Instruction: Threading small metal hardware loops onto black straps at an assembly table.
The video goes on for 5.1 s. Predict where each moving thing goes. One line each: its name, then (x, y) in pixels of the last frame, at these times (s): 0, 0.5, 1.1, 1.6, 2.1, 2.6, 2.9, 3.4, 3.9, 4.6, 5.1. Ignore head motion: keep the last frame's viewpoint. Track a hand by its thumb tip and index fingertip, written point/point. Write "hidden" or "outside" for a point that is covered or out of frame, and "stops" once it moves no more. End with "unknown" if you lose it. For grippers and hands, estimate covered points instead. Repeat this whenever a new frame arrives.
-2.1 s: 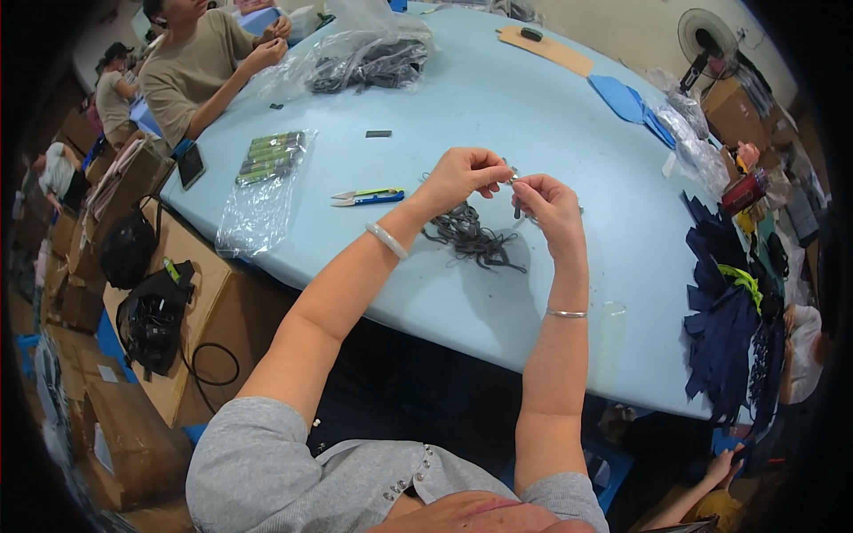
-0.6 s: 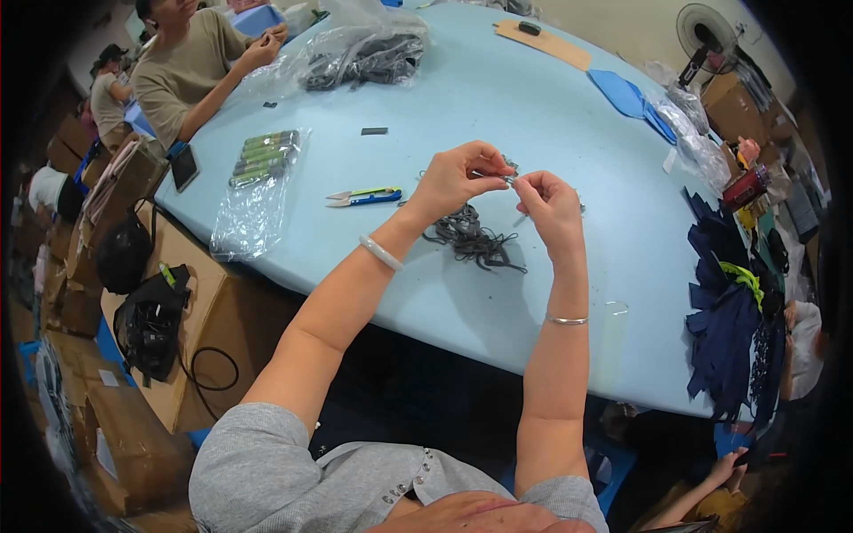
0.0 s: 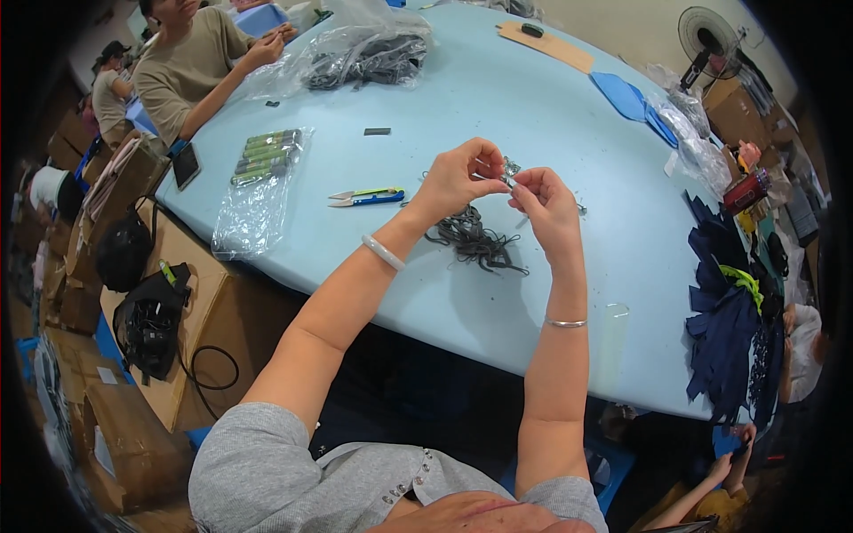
small metal hardware loop: (507, 180) (505, 168) (510, 173) (512, 175) (519, 168) (536, 171) (533, 171) hidden hidden hidden hidden
dark strap with cord loop: hidden hidden hidden hidden hidden hidden hidden (504, 228) (501, 188) (540, 178) (528, 183)
left hand: (506, 184)/(498, 163) (495, 167)/(499, 159) (499, 172)/(503, 162) (504, 176)/(508, 166) (505, 181)/(511, 165) (514, 183)/(520, 170) (512, 179)/(514, 171) (518, 240)/(515, 233) (504, 170)/(507, 172) (506, 173)/(505, 167) (509, 171)/(514, 163)
right hand: (518, 183)/(517, 180) (519, 184)/(513, 179) (516, 180)/(517, 182) (513, 180)/(513, 172) (524, 170)/(520, 173) (546, 163)/(546, 174) (545, 162)/(543, 174) (555, 181)/(562, 181) (505, 184)/(504, 183) (542, 174)/(541, 178) (533, 177)/(531, 182)

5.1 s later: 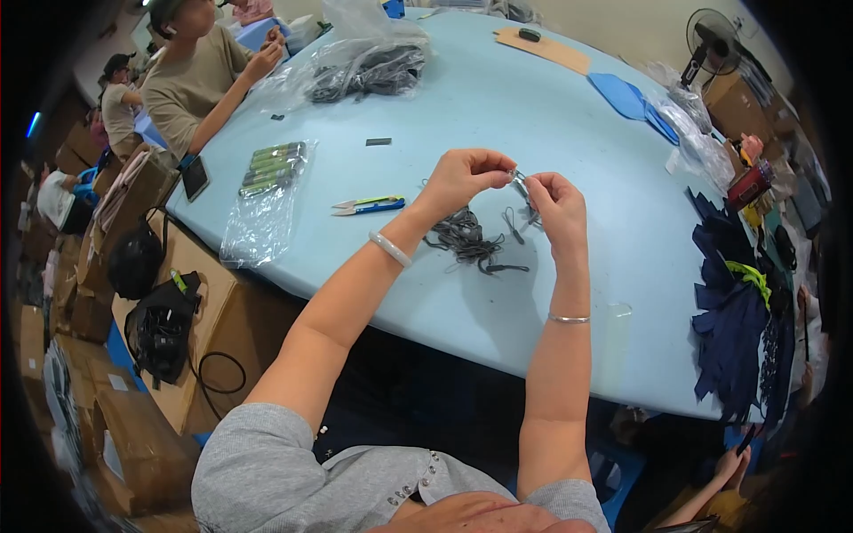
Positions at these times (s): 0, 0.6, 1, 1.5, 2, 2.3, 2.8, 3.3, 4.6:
dark strap with cord loop: (525, 187) (518, 185) (514, 184) (513, 185) (513, 192) (509, 184) (507, 184) (509, 187) (506, 191)
left hand: (506, 175)/(511, 167) (503, 182)/(510, 172) (503, 181)/(508, 173) (501, 181)/(503, 171) (496, 170)/(503, 167) (495, 170)/(497, 165) (500, 176)/(502, 171) (503, 182)/(510, 177) (502, 193)/(515, 182)
right hand: (530, 180)/(528, 185) (520, 183)/(521, 190) (517, 183)/(518, 185) (520, 182)/(517, 182) (516, 187)/(513, 181) (514, 186)/(510, 178) (512, 185)/(512, 178) (518, 188)/(518, 179) (523, 185)/(518, 184)

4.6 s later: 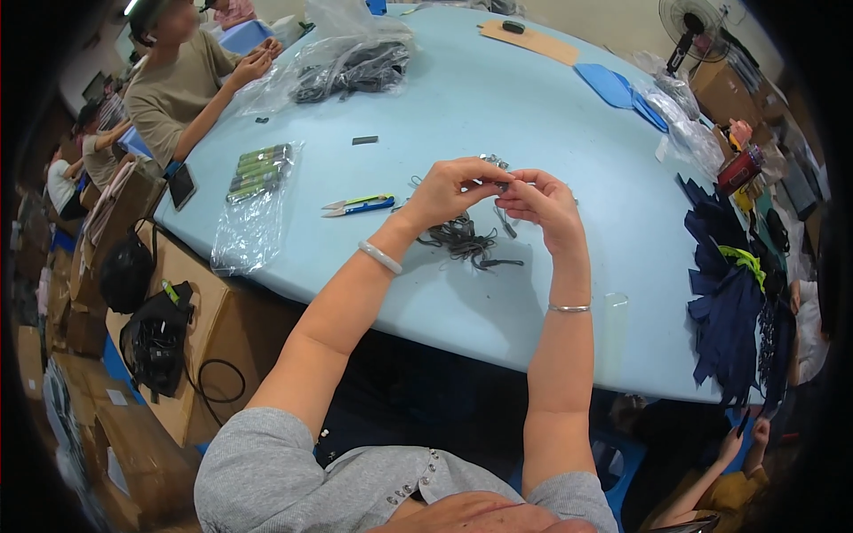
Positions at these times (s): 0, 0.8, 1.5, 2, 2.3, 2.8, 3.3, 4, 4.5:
small metal hardware loop: (507, 184) (530, 161) hidden hidden hidden hidden hidden hidden hidden
dark strap with cord loop: (505, 224) (505, 224) (504, 224) (501, 224) (499, 217) (510, 187) (534, 180) (525, 175) (509, 172)
small metal hardware loop: hidden hidden hidden hidden hidden hidden (518, 152) (509, 162) (502, 159)
left hand: (495, 187)/(507, 176) (503, 182)/(511, 164) (502, 207)/(502, 200) (496, 209)/(494, 202) (496, 199)/(497, 186) (500, 175)/(506, 170) (515, 148)/(516, 153) (501, 164)/(507, 162) (493, 154)/(508, 157)
right hand: (515, 179)/(510, 177) (530, 162)/(534, 161) (564, 178)/(564, 171) (513, 207)/(516, 197) (502, 221)/(506, 206) (509, 182)/(503, 189) (535, 171)/(532, 176) (529, 168)/(526, 172) (514, 169)/(511, 172)

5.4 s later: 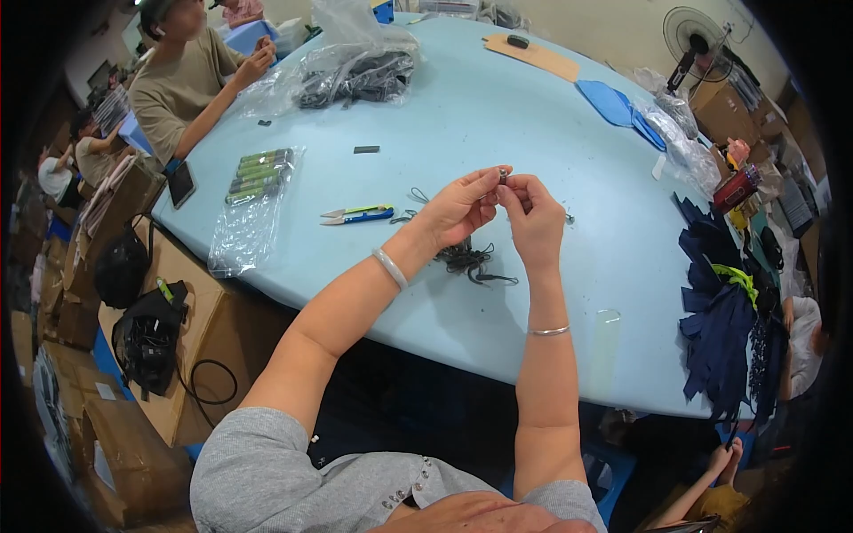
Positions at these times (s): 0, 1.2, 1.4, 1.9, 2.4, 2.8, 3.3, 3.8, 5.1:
left hand: (493, 168)/(507, 171) (498, 177)/(505, 179) (502, 189)/(507, 185) (492, 177)/(493, 175) (496, 179)/(493, 178) (492, 174)/(498, 175) (495, 184)/(504, 181) (497, 193)/(510, 173) (495, 249)/(494, 243)
right hand: (506, 184)/(506, 183) (514, 188)/(514, 183) (514, 191)/(519, 189) (505, 194)/(500, 185) (500, 195)/(501, 187) (506, 188)/(506, 192) (510, 191)/(507, 197) (519, 179)/(511, 184) (549, 186)/(552, 183)

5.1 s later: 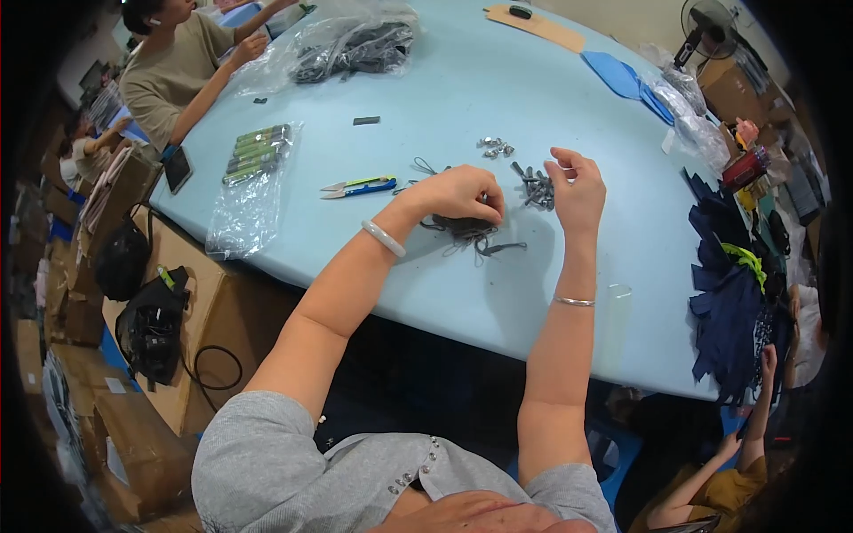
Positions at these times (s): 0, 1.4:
dark strap with cord loop: (490, 217) (525, 158)
left hand: (500, 220)/(499, 214) (498, 150)/(494, 144)
right hand: (555, 156)/(558, 153) (527, 153)/(529, 158)

